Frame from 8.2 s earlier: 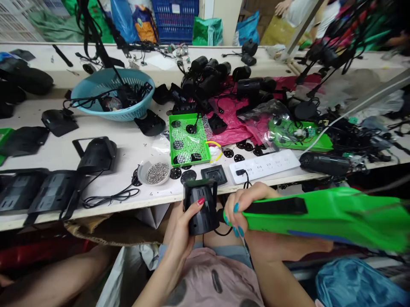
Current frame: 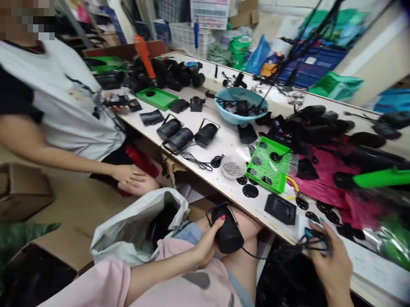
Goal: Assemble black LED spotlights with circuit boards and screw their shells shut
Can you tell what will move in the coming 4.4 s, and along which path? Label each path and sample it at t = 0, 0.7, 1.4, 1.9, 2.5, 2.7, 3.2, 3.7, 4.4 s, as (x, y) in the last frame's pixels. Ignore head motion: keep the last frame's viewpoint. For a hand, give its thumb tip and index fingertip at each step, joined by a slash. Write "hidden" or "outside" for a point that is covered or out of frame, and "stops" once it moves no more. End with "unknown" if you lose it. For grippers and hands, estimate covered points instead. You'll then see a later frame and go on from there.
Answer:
right hand: (310, 236)/(320, 219) (308, 229)/(315, 218) (310, 230)/(312, 221) stops

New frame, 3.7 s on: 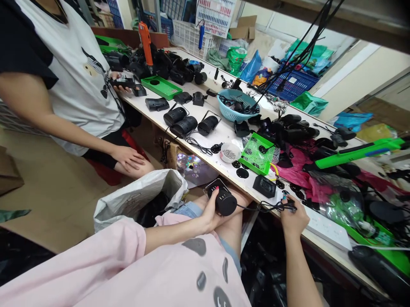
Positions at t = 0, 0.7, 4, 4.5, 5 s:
spotlight base with circuit board and cord: (126, 83) (126, 83) (151, 97) (181, 110) (210, 124)
left hand: (217, 188)/(225, 192) (218, 188)/(224, 193) (165, 85)/(163, 60) unknown

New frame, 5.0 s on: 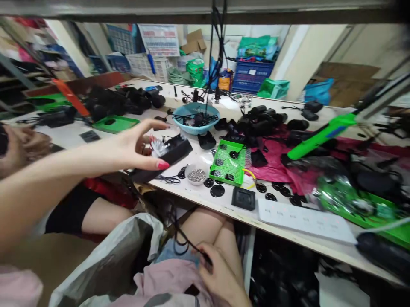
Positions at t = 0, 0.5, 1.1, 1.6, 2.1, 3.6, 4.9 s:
spotlight base with circuit board and cord: (170, 151) (217, 191) (221, 194) (224, 196) (213, 201) (190, 234) (191, 236)
right hand: (199, 266)/(192, 259) (288, 238)/(278, 230) (278, 209)/(276, 209) (271, 207)/(270, 207) (270, 208)/(270, 207) (269, 216)/(273, 209) (270, 217)/(273, 209)

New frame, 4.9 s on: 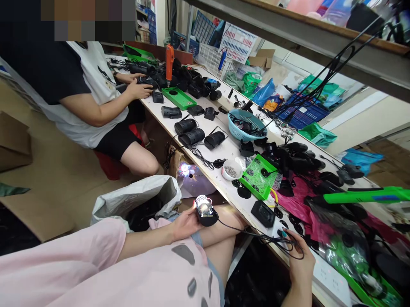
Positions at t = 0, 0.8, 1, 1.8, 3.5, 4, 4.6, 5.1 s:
spotlight base with circuit board and cord: (206, 211) (218, 200) (224, 195) (233, 190) (233, 171) (229, 185) (237, 192) (239, 192)
black spotlight shell cover: (171, 112) (171, 112) (171, 112) (171, 112) hidden (200, 134) (252, 207) (252, 202)
left hand: (199, 202)/(207, 203) (210, 189)/(223, 192) (216, 184)/(228, 187) (222, 179)/(237, 186) (207, 134)/(213, 135) (219, 167)/(227, 163) (233, 179)/(245, 187) (234, 178)/(246, 188)
right hand: (283, 232)/(286, 229) (308, 242)/(309, 234) (246, 223)/(249, 217) (246, 211)/(240, 202) (220, 113)/(219, 106) (230, 116)/(222, 121) (263, 169)/(255, 173) (271, 167)/(261, 168)

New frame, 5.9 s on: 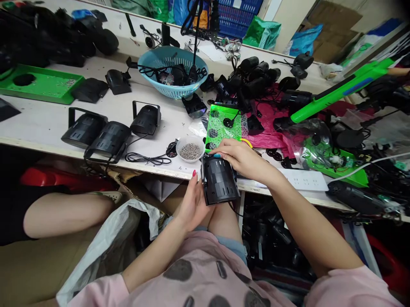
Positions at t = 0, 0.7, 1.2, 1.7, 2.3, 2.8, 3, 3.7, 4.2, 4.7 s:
spotlight base with circuit board and cord: (217, 184) (216, 186) (216, 189) (215, 193) (212, 192) (194, 185) (199, 186) (215, 195) (203, 211) (210, 226)
black spotlight shell cover: (221, 178) (217, 182) (216, 185) (215, 189) (211, 189) (194, 182) (199, 183) (215, 192) (204, 209) (210, 223)
left hand: (198, 170)/(216, 168) (216, 182)/(215, 175) (221, 184)/(217, 174) (221, 188)/(215, 171) (213, 191)/(210, 178) (193, 182)/(193, 173) (194, 178)/(199, 173) (227, 191)/(212, 177) (204, 199)/(198, 190) (201, 210)/(207, 206)
right hand: (217, 154)/(207, 157) (216, 159)/(205, 159) (220, 161)/(207, 158) (221, 165)/(207, 162) (209, 160)/(204, 156) (222, 198)/(218, 190) (227, 200)/(222, 201) (221, 182)/(215, 174) (213, 189)/(209, 191) (201, 205)/(202, 200)

